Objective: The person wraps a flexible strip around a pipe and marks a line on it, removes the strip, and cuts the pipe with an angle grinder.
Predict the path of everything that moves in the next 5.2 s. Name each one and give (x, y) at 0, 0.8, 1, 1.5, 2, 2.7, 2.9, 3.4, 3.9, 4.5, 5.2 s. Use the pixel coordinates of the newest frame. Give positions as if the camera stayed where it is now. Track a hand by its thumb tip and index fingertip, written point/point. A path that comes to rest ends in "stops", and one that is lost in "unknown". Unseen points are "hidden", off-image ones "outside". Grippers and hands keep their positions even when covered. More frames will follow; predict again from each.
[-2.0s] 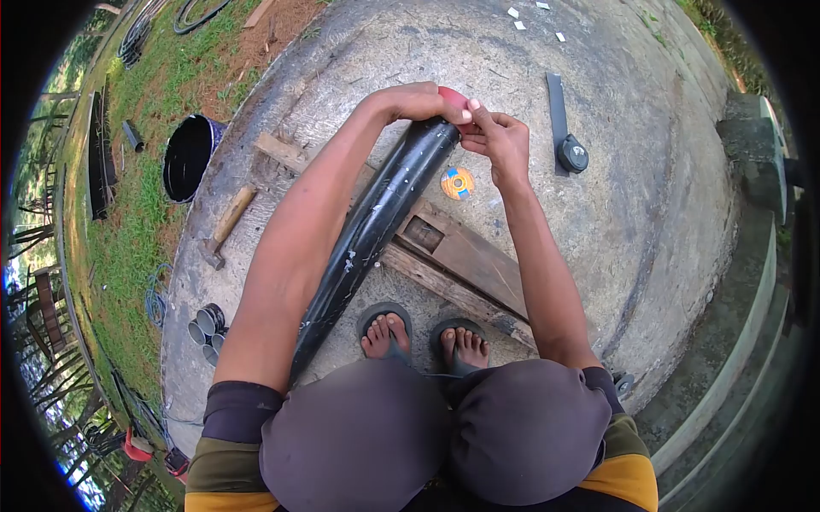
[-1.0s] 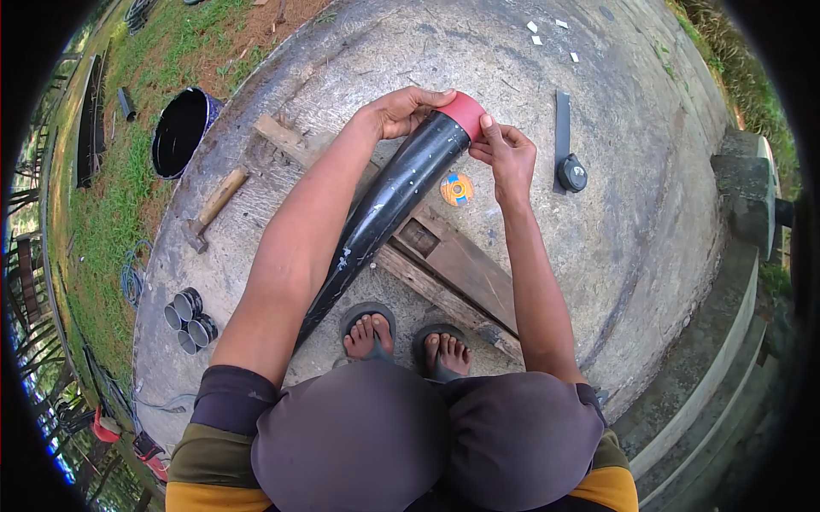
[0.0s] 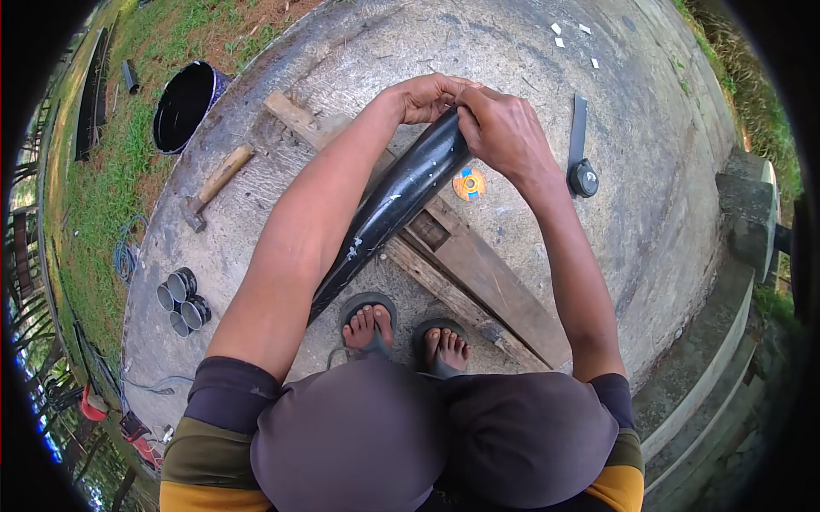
flexible red and grey strip: (466, 97) (488, 106) (488, 107) (495, 110) (495, 131) (488, 128) (482, 118) (482, 119) (482, 118) (481, 116) (473, 114)
short dark pencil: hidden (489, 127) (491, 129) (490, 128) (497, 144) (500, 144) (497, 145) (492, 146) (491, 143) (511, 152) hidden
left hand: (474, 91)/(487, 90) (475, 88)/(479, 97) (481, 88)/(477, 96) (493, 98)/(463, 87) (496, 128)/(484, 103) (499, 130)/(481, 76) (501, 123)/(488, 78) (497, 113)/(501, 99) (497, 107)/(504, 102) (489, 97)/(502, 104) (482, 89)/(486, 95)
right hand: (470, 112)/(468, 105) (495, 148)/(496, 132) (496, 148)/(499, 135) (490, 147)/(495, 138) (498, 158)/(501, 147) (502, 159)/(506, 152) (490, 144)/(495, 131) (494, 167)/(499, 154) (491, 161)/(497, 145) (500, 165)/(507, 153) (495, 116)/(486, 115)

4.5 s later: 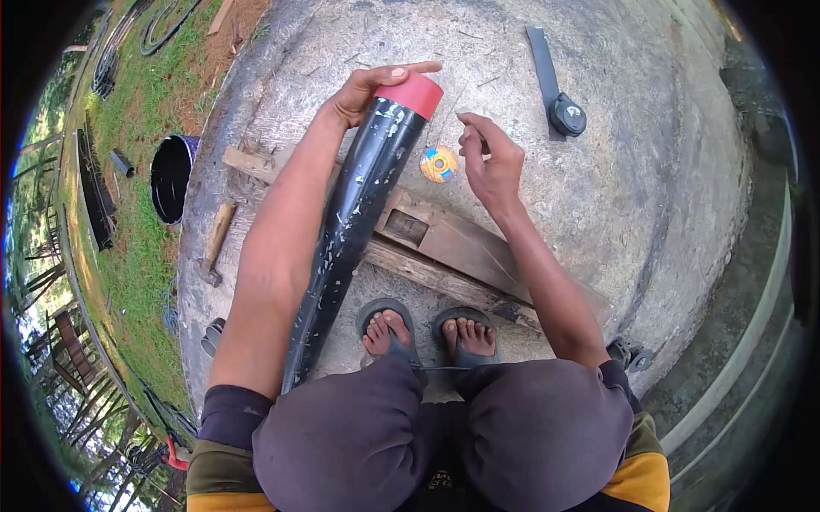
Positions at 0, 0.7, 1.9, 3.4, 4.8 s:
short dark pencil: (461, 118) hidden (442, 107) (435, 125) hidden
left hand: (403, 73)/(437, 70) (398, 66)/(421, 67) (394, 65)/(424, 63) (395, 67)/(428, 63) (393, 63)/(417, 68)
right hand: (454, 136)/(459, 120) (421, 89)/(427, 88) (443, 87)/(449, 95) (423, 128)/(427, 116) (424, 91)/(432, 88)

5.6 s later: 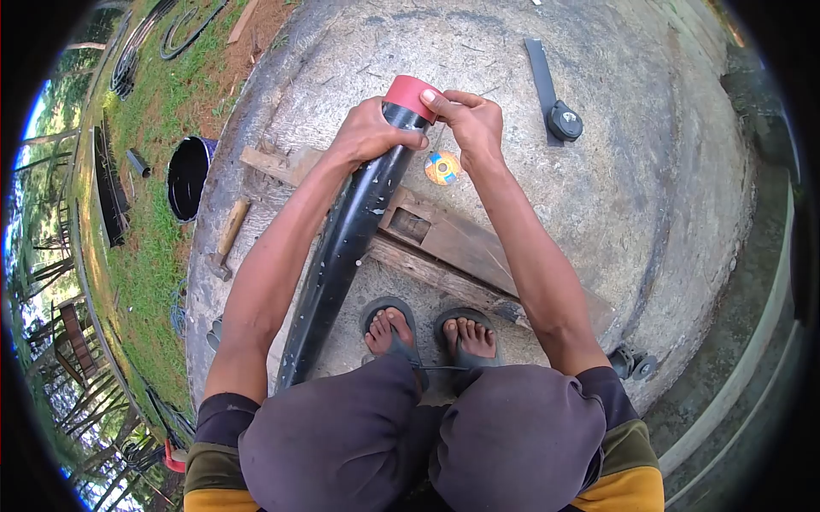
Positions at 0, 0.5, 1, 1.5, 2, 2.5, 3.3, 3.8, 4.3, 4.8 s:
long black pipe: (346, 238) (345, 236) (345, 239) (346, 237) (341, 250) (338, 252) (340, 254) (337, 253) (341, 249) (343, 246)
flexible red and grey strip: (410, 96) (416, 95) (433, 91) (417, 107) (411, 100) (411, 99) (398, 94) (418, 104) (423, 107) (428, 109)
short dark pencil: hidden (452, 94) (463, 83) (459, 82) (446, 125) (448, 121) (437, 121) (431, 121) (428, 120) (463, 131)
left hand: (423, 145)/(403, 120) (425, 135)/(413, 106) (437, 110)/(406, 56) (434, 106)/(412, 90) (437, 109)/(411, 100) (434, 110)/(409, 97) (438, 88)/(408, 94) (439, 107)/(412, 101) (441, 108)/(413, 100) (439, 106)/(419, 73)
right hand: (425, 97)/(443, 98) (448, 106)/(457, 88) (452, 103)/(464, 69) (465, 88)/(474, 79) (456, 140)/(446, 115) (441, 128)/(448, 115) (400, 112)/(394, 104) (442, 134)/(434, 124) (436, 134)/(430, 121) (467, 137)/(467, 132)

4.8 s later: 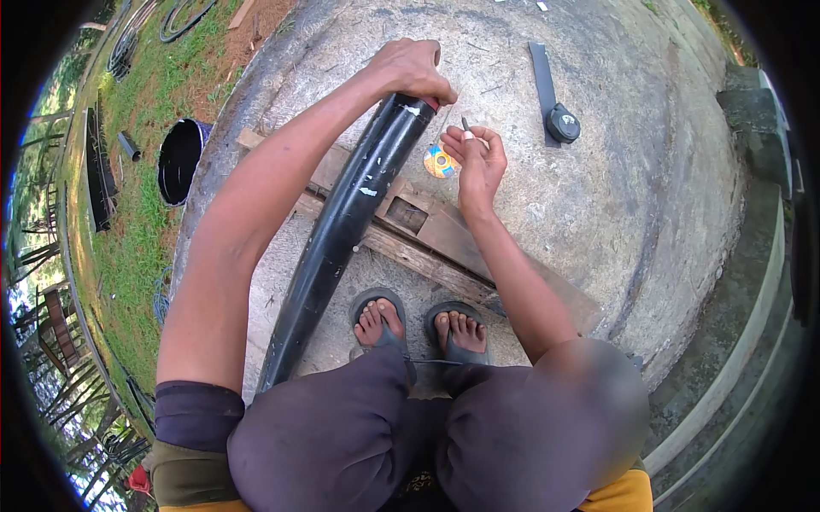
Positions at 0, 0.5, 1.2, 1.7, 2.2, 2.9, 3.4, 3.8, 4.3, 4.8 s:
flexible red and grey strip: (433, 101) (427, 91) (429, 92) (426, 93) (425, 90) (424, 81) (421, 82) (426, 80) (437, 94) (421, 73)
short dark pencil: (465, 125) (457, 100) (431, 107) (445, 129) (440, 128) hidden hidden hidden hidden hidden
left hand: (445, 99)/(426, 65) (435, 88)/(436, 69) (433, 90)/(442, 74) (431, 90)/(441, 76) (431, 90)/(441, 78) (440, 94)/(408, 74) (441, 105)/(397, 87) (419, 86)/(419, 93) (409, 73)/(424, 91) (407, 77)/(418, 86)
right hand: (469, 132)/(469, 127) (459, 108)/(463, 104) (435, 121)/(435, 114) (450, 140)/(450, 133) (446, 136)/(445, 128) (441, 95)/(434, 94) (438, 94)/(436, 96) (429, 93)/(447, 96) (451, 107)/(462, 90) (400, 98)/(403, 92)

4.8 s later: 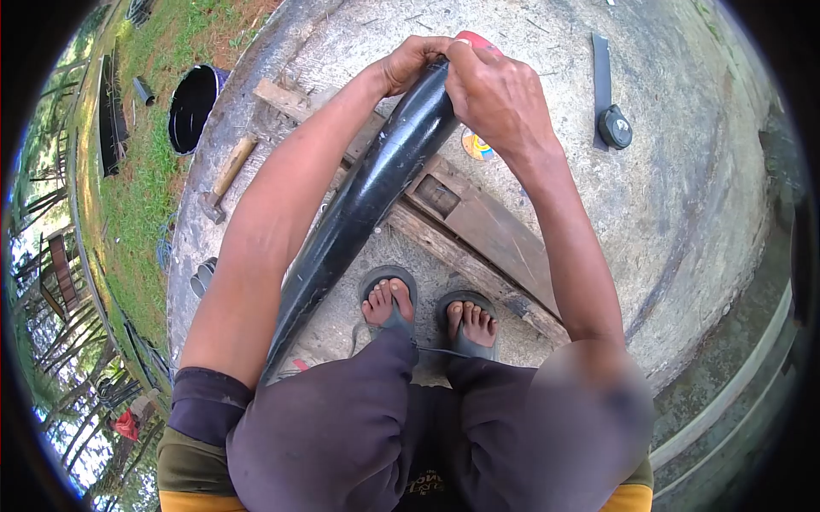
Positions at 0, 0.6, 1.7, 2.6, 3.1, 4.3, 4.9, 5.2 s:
long black pipe: (355, 211) (362, 202) (335, 237) (331, 251) (308, 292) (335, 264) (298, 312) (298, 312)
flexible red and grey strip: (474, 42) (480, 58) (501, 71) (602, 67) stops
short dark pencil: hidden (490, 96) (515, 92) stops
angle grinder: hidden hidden hidden hidden hidden (576, 372) (613, 285) (518, 218)
left hand: (461, 44)/(471, 57) (467, 44)/(474, 67) (378, 122)/(358, 77) (344, 277)/(321, 227) (320, 304)/(288, 267) (343, 276)/(328, 231) (484, 374)/(499, 299) (496, 392)/(512, 345)
right hand: (454, 67)/(458, 62) (500, 116)/(500, 102) (550, 36)/(547, 36) (583, 147)/(594, 126) (547, 180)/(554, 157) (597, 367)/(596, 376) (583, 313)/(624, 272) (499, 339)/(457, 227)

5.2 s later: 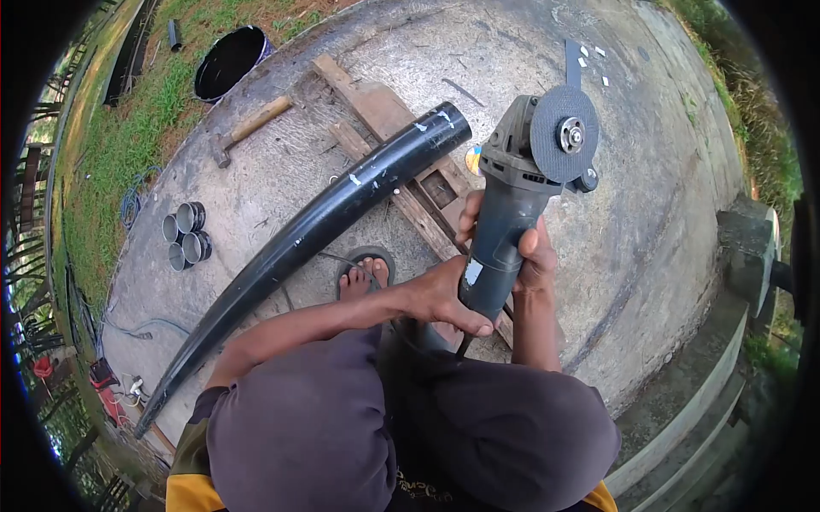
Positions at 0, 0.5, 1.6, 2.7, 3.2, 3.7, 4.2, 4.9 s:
long black pipe: (301, 238) (301, 238) (315, 220) (319, 226) (310, 229) stops
angle grinder: (515, 198) (526, 203) (604, 255) (499, 205) stops
left hand: (488, 333)/(498, 302) (499, 307)/(503, 268) (354, 240)/(338, 174) (331, 242)/(322, 196) (328, 248)/(323, 206) (328, 248)/(320, 201) (329, 243)/(315, 196) (324, 250)/(319, 204)
right hand: (519, 237)/(483, 178) (570, 216)/(513, 190) (588, 277)/(611, 251) (490, 231)/(504, 198) stops

